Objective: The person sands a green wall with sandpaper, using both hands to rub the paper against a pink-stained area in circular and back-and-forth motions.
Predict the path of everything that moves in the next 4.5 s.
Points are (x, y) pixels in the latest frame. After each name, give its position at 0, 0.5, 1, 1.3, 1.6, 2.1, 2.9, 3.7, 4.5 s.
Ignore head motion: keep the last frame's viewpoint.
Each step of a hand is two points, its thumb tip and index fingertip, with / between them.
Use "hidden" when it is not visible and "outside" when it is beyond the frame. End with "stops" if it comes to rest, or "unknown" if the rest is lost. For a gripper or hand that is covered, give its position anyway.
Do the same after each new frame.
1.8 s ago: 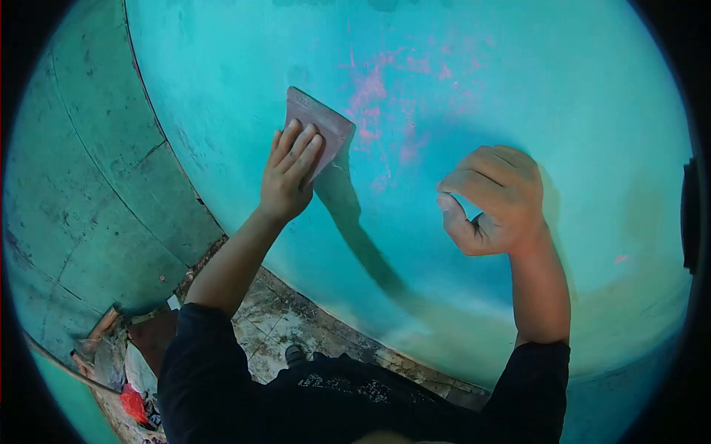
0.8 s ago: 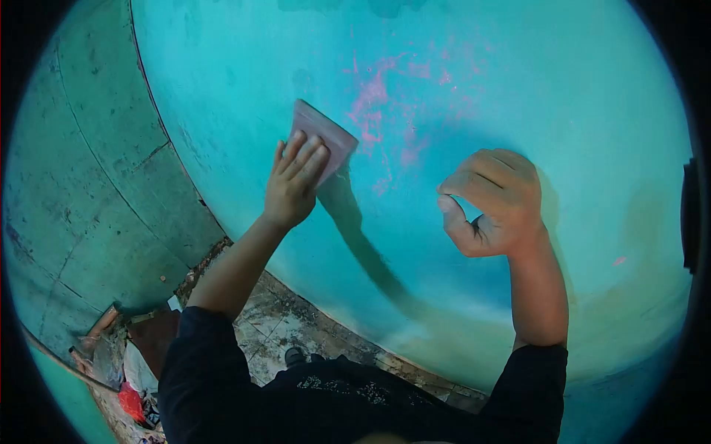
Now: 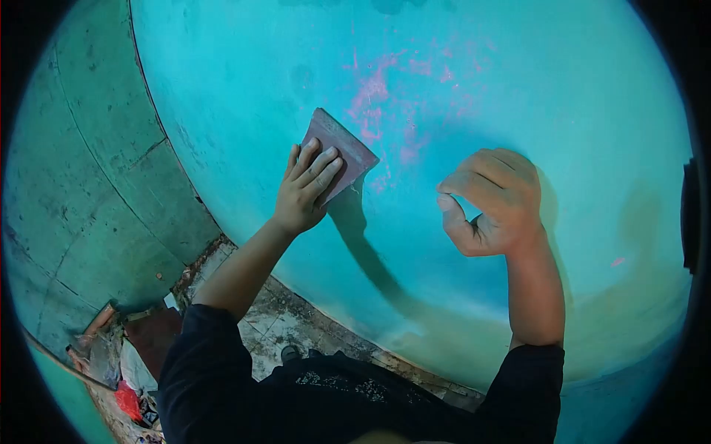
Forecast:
folded reddish-brown sandpaper: (336, 155) (335, 147) (316, 139) (295, 135) (335, 157) (322, 146) (324, 118) (470, 207) (442, 208)
left hand: (329, 184)/(341, 160) (323, 178)/(339, 159) (316, 176)/(331, 155) (306, 168)/(313, 143) (324, 190)/(341, 174) (318, 184)/(331, 163) (311, 160)/(325, 128) (409, 266)/(455, 204) (385, 254)/(426, 208)
right hand: (450, 193)/(455, 196) (448, 190)/(455, 192) (445, 186)/(452, 189) (444, 184)/(451, 186) (434, 182)/(439, 185) (437, 184)/(438, 188) (388, 217)/(390, 216) (378, 259)/(461, 213) (397, 239)/(443, 211)

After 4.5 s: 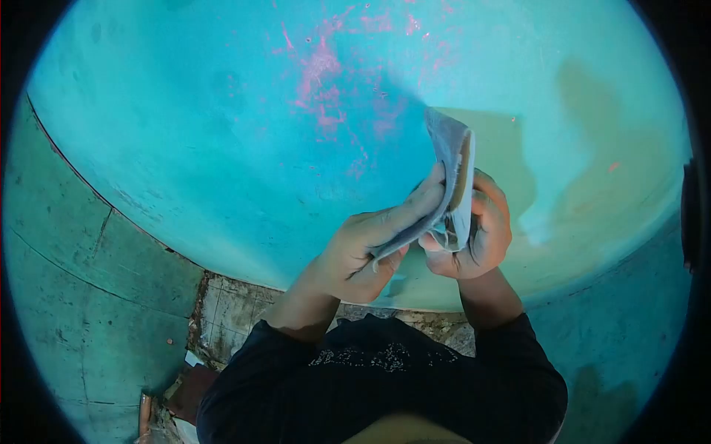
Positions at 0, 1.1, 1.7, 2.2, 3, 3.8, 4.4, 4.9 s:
folded reddish-brown sandpaper: (450, 178) (437, 178) (559, 142) (563, 66) (454, 172) (457, 128) (475, 44) (350, 189)
left hand: (401, 248)/(432, 184) (421, 300)/(417, 154) (461, 264)/(458, 148) (390, 159)/(378, 103) (360, 226)/(308, 174) (326, 210)/(262, 168) (245, 129)/(221, 85) (248, 162)/(233, 120)
right hand: (415, 231)/(456, 183) (419, 250)/(407, 174) (539, 180)/(528, 129) (541, 126)/(521, 76) (475, 214)/(431, 193) (482, 171)/(428, 145) (454, 124)/(394, 76) (386, 197)/(336, 183)

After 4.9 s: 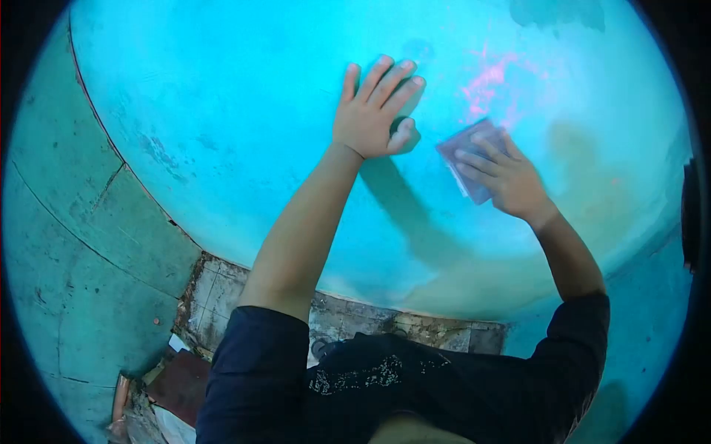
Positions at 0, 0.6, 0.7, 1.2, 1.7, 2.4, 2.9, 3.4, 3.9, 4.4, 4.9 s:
folded reddish-brown sandpaper: (475, 161) (465, 150) (506, 117) (458, 138) (521, 115) (485, 141) (552, 125) (463, 152) (539, 131) (486, 141) (479, 142)
left hand: (411, 118)/(417, 80) (405, 119)/(411, 85) (405, 119)/(410, 86) (407, 119)/(411, 84) (404, 122)/(408, 86) (399, 132)/(403, 95) (397, 136)/(398, 97) stops
right hand: (497, 171)/(470, 154) (486, 163)/(464, 134) (499, 148)/(486, 115) (474, 151)/(456, 123) (498, 146)/(491, 112) (486, 164)/(476, 139) (517, 148)/(513, 120) (484, 172)/(465, 151) (505, 158)/(503, 129) (484, 167)/(477, 143) (494, 156)/(496, 133)

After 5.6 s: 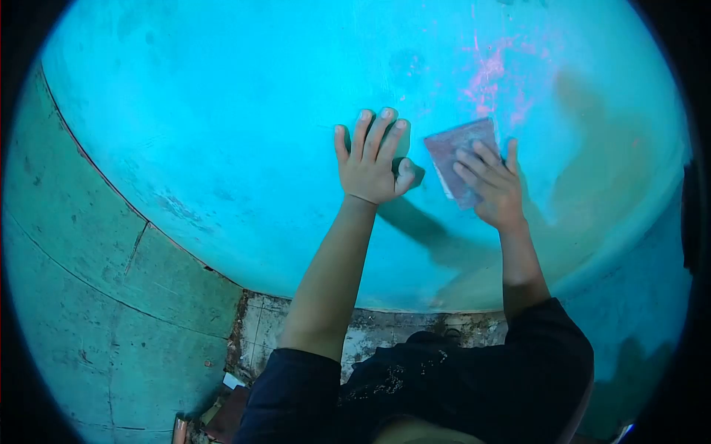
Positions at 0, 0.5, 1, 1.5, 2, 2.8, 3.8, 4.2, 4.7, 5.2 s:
folded reddish-brown sandpaper: (464, 161) (571, 132) (477, 149) (524, 114) (533, 104) (536, 103) (530, 86) (489, 167) (546, 74) (490, 167)
left hand: (405, 157)/(399, 122) (406, 157)/(399, 122) (407, 158)/(398, 122) (409, 160)/(398, 125) (416, 172)/(394, 142) (423, 177)/(394, 153) (422, 191)/(401, 162) stops
right hand: (489, 169)/(479, 147) (531, 150)/(532, 127) (512, 152)/(503, 131) (532, 144)/(521, 125) (554, 134)/(537, 120) (558, 130)/(544, 113) (536, 129)/(518, 109) (520, 165)/(497, 155) (543, 121)/(524, 100) (518, 175)/(498, 169)

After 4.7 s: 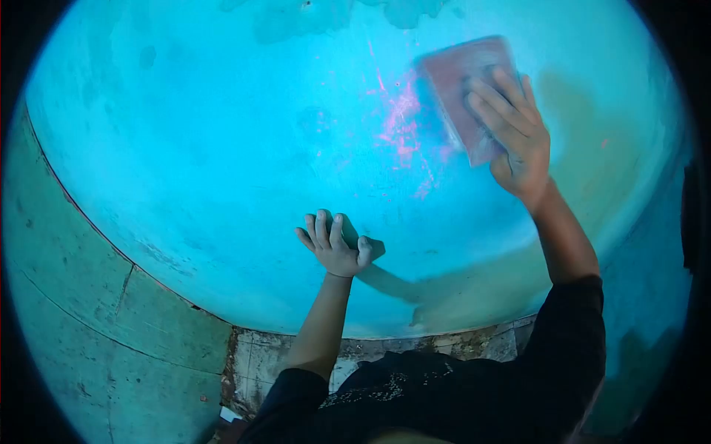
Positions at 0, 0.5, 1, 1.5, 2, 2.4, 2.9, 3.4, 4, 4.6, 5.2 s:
folded reddish-brown sandpaper: (471, 97) (423, 207) (482, 95) (406, 190) (438, 116) (404, 203) (433, 131) (409, 190) (477, 108) (471, 125) (426, 194)
right hand: (474, 151)/(445, 133) (456, 210)/(430, 208) (480, 149)/(458, 131) (443, 193)/(420, 187) (456, 167)/(433, 155) (444, 195)/(418, 192) (454, 170)/(433, 157) (451, 184)/(425, 176) (483, 154)/(455, 134) (482, 162)/(460, 147) (455, 207)/(438, 202)

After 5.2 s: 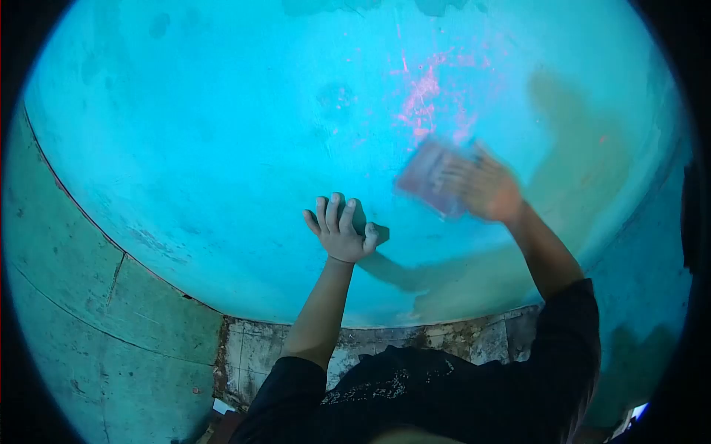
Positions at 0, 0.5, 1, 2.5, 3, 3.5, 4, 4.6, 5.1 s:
folded reddish-brown sandpaper: (435, 178) (523, 112) (442, 186) (457, 186) (537, 174) (463, 195) (521, 176) (539, 175) (478, 188)
left hand: (369, 223)/(351, 199) (369, 223)/(351, 198) (370, 223)/(353, 197) (379, 224)/(360, 197) (428, 229)/(383, 190) (427, 236)/(390, 192) (428, 244)/(398, 199) stops
right hand: (464, 192)/(447, 185) (502, 149)/(495, 129) (478, 192)/(462, 177) (485, 210)/(478, 186) (513, 197)/(519, 175) (484, 212)/(475, 196) (511, 198)/(516, 182) (505, 197)/(505, 178) (493, 210)/(488, 193)

